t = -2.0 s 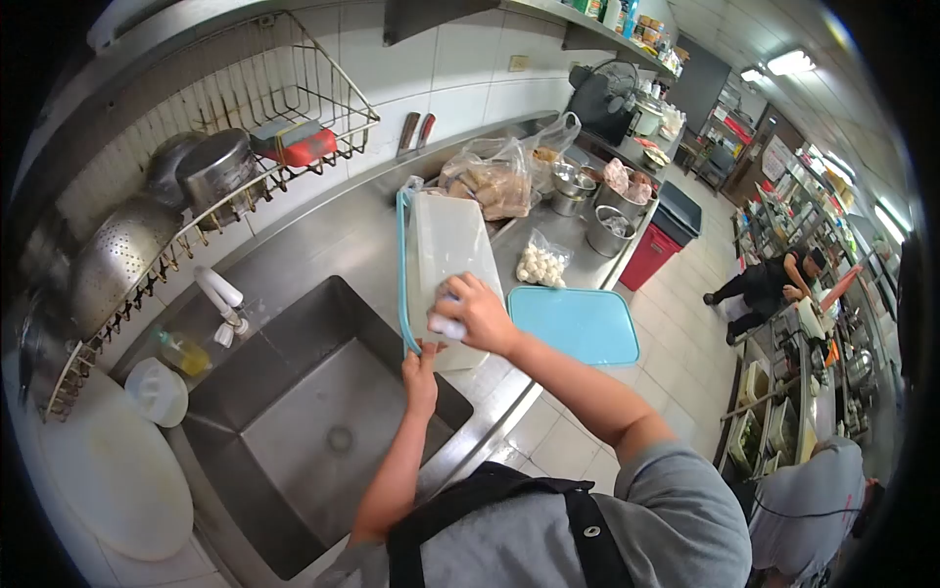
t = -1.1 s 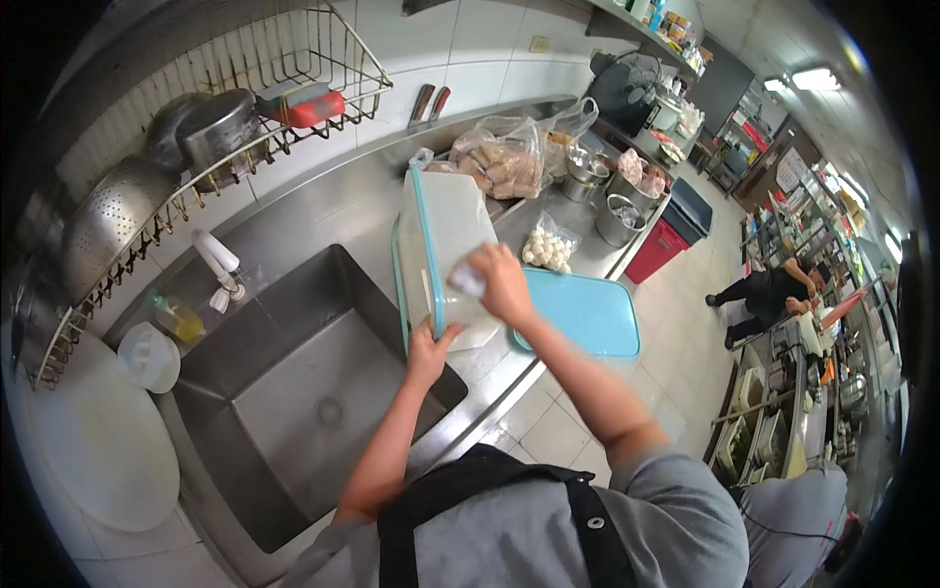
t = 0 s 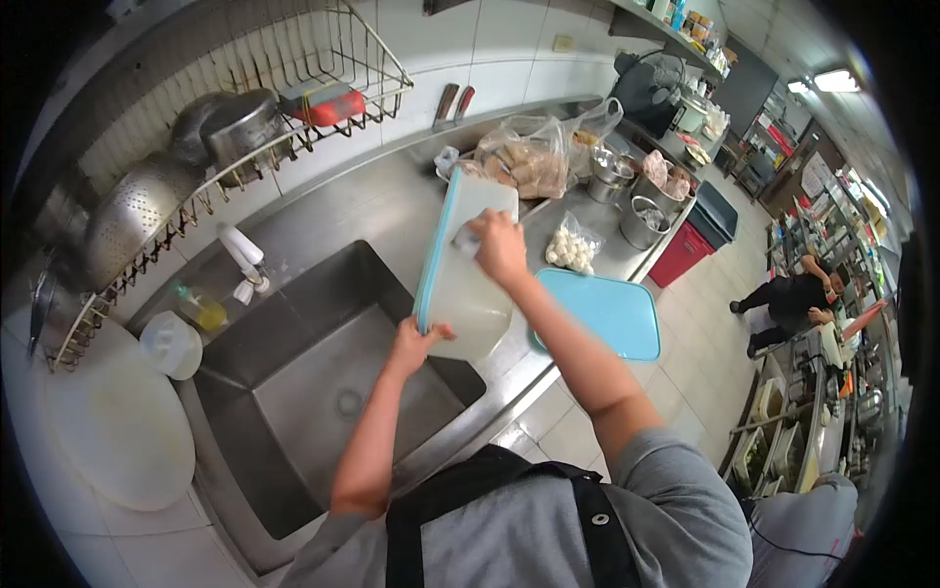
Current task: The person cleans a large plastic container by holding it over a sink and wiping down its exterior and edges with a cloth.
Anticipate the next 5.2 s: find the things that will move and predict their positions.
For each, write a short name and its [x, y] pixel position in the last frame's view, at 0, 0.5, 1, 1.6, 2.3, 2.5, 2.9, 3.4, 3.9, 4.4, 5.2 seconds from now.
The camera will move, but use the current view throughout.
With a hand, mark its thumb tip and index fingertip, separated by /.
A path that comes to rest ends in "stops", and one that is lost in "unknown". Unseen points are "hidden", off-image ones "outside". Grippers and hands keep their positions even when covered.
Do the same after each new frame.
crumpled white cloth: [468, 240] [447, 282] [452, 256] [428, 288] [457, 257] [458, 282] [541, 212] [508, 223] [464, 244] [464, 213] [479, 216]
left hand: [446, 323]/[443, 323] [417, 283]/[410, 299] [401, 273]/[408, 290] [399, 273]/[409, 289] [415, 283]/[410, 309] [427, 282]/[412, 310] [428, 277]/[413, 305] [419, 272]/[412, 303] [409, 268]/[415, 296] [404, 282]/[409, 304] [449, 321]/[438, 323]
right hand: [481, 243]/[469, 230] [459, 286]/[450, 273] [471, 256]/[460, 247] [435, 289]/[431, 273] [468, 260]/[462, 250] [477, 286]/[462, 279] [534, 210]/[543, 206] [511, 231]/[507, 225] [453, 247]/[470, 232] [465, 218]/[462, 201] [481, 218]/[483, 202]

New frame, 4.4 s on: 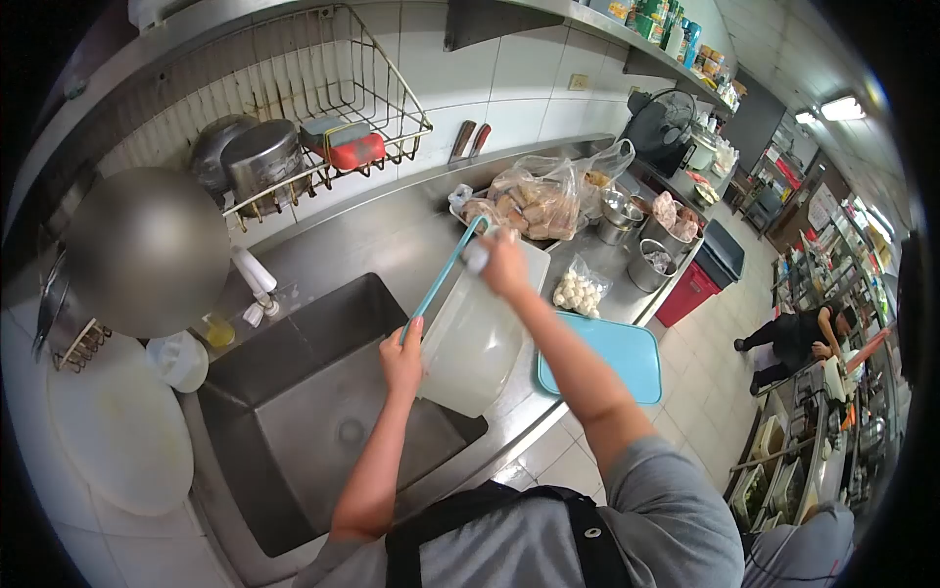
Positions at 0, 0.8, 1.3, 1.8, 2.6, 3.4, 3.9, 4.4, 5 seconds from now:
translucent plastic container with blue rim: [476, 316] [488, 314] [488, 308] [487, 314] [493, 316] [491, 308] [490, 304] [481, 289] [479, 306]
crumpled white cloth: [476, 256] [490, 261] [476, 308] [478, 303] [526, 308] [536, 244] [550, 277] [466, 339] [490, 252]
left hand: [414, 323]/[417, 344] [455, 363]/[445, 364] [454, 357]/[444, 357] [458, 363]/[450, 355] [460, 362]/[451, 360] [449, 322]/[441, 342] [447, 323]/[437, 342] [431, 321]/[424, 344] [415, 324]/[420, 342]
right hand: [476, 261]/[475, 244] [492, 263]/[494, 248] [492, 315]/[477, 299] [492, 306]/[481, 293] [516, 315]/[523, 305] [527, 244]/[538, 237] [547, 281]/[552, 272] [468, 331]/[472, 314] [496, 262]/[492, 246]

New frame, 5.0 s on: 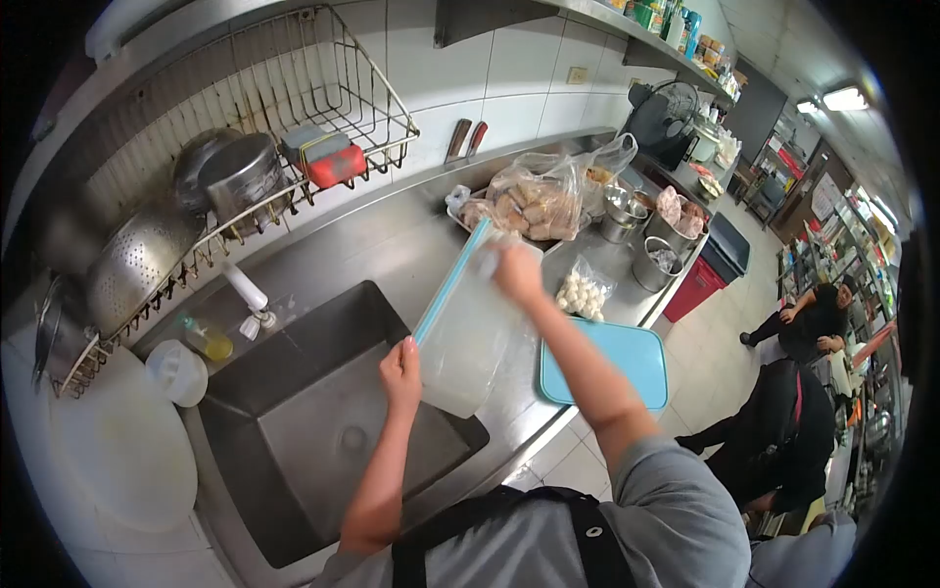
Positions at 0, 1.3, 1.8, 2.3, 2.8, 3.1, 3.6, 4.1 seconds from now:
crumpled white cloth: [488, 260] [502, 276] [455, 338] [472, 312] [470, 322] [470, 322] [463, 351] [460, 370]
left hand: [409, 341]/[415, 358] [430, 378]/[438, 376] [459, 392]/[449, 375] [462, 396]/[445, 382] [458, 374]/[443, 379] [456, 377]/[441, 380] [452, 375]/[442, 378] [425, 357]/[421, 381]
right hand: [493, 270]/[489, 253] [498, 279]/[512, 263] [456, 339]/[451, 325] [458, 315]/[471, 303] [461, 319]/[474, 305] [460, 320]/[471, 306] [451, 349]/[459, 334] [470, 368]/[457, 347]

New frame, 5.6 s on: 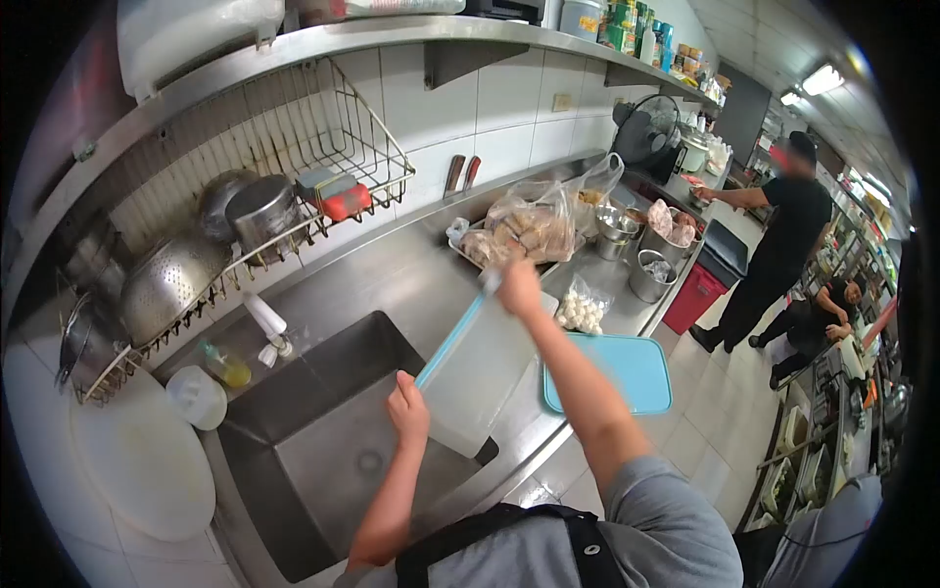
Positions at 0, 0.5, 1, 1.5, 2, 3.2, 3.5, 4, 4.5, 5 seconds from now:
translucent plastic container with blue rim: [483, 367] [481, 362] [484, 361] [483, 361] [497, 353] [505, 339] [503, 338] [499, 341] [492, 332] [497, 327]
crumpled white cloth: [492, 279] [511, 265] [522, 291] [543, 287] [513, 340] [542, 254] [533, 281] [540, 266] [505, 270] [532, 244]
left hand: [402, 372]/[415, 392] [422, 377]/[409, 400] [430, 372]/[420, 393] [434, 373]/[419, 394] [446, 369]/[433, 392] [510, 266]/[479, 278] [507, 268]/[480, 274] [484, 282]/[461, 297] [478, 266]/[460, 285] [461, 266]/[457, 292]
right hand: [495, 278]/[494, 272] [504, 263]/[516, 255] [520, 297]/[524, 281] [536, 286]/[545, 277] [519, 345]/[516, 326] [530, 258]/[539, 245] [532, 284]/[537, 269] [539, 273]/[540, 255] [512, 271]/[507, 255] [524, 246]/[532, 230]

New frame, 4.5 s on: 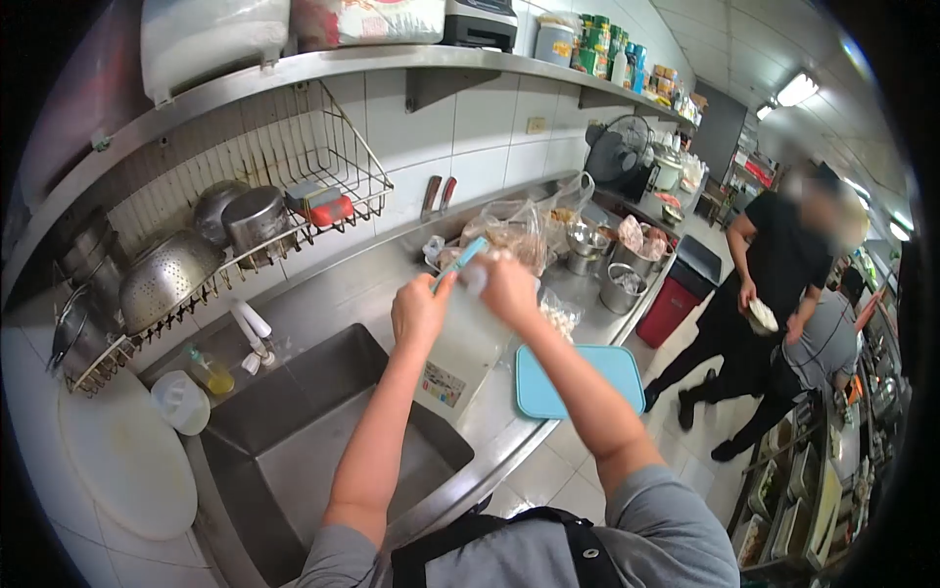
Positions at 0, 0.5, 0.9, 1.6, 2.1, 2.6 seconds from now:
crumpled white cloth: [474, 276] [499, 253] [485, 266] [490, 259] [494, 266] [473, 270]
right hand: [480, 276]/[476, 263] [491, 255]/[499, 240] [484, 267]/[484, 249] [493, 258]/[492, 243] [492, 270]/[484, 245] [485, 278]/[469, 265]

